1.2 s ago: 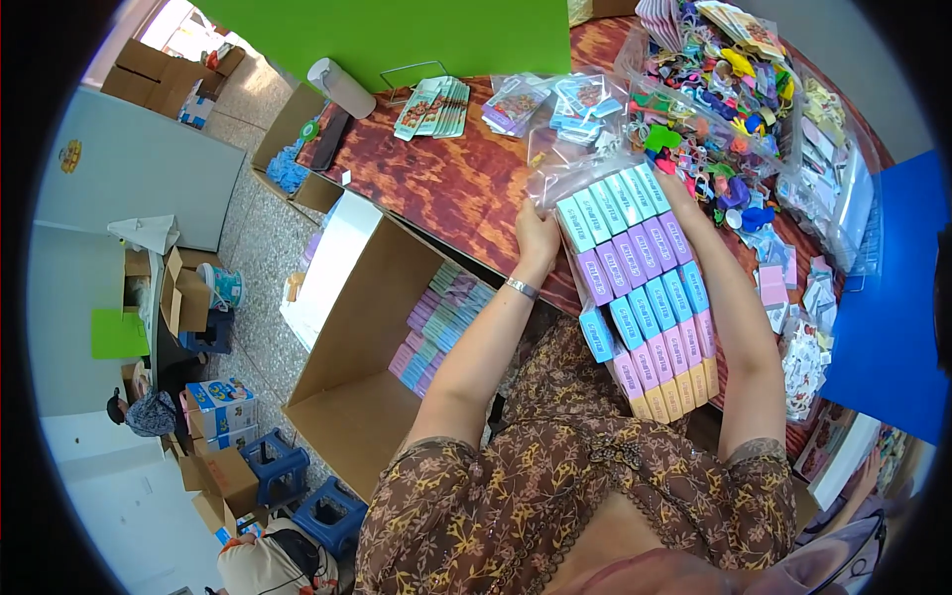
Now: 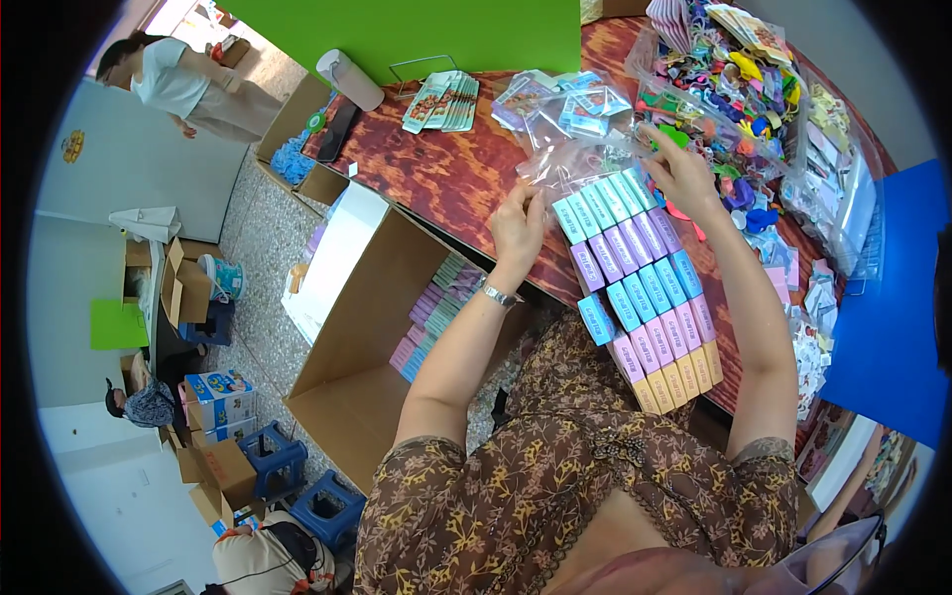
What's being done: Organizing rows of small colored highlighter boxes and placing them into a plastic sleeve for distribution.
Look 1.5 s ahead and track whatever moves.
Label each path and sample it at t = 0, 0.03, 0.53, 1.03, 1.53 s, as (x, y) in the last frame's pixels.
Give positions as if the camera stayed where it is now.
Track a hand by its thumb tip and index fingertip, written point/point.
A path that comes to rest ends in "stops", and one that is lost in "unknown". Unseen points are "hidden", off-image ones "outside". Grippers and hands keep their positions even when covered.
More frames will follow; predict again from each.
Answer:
clear plastic sleeve: (577, 152) (577, 154) (582, 198) (620, 271) (634, 284)
block of pastel highlighter boxes: (640, 290) (640, 290) (640, 290) (640, 290) (653, 320)
left hand: (541, 195)/(538, 194) (541, 198)/(538, 198) (559, 288)/(565, 278) (598, 369)/(603, 358) (611, 298)/(600, 272)
right hand: (648, 165)/(642, 143) (650, 168)/(644, 146) (698, 244)/(693, 234) (721, 307)/(714, 300) (723, 315)/(710, 303)

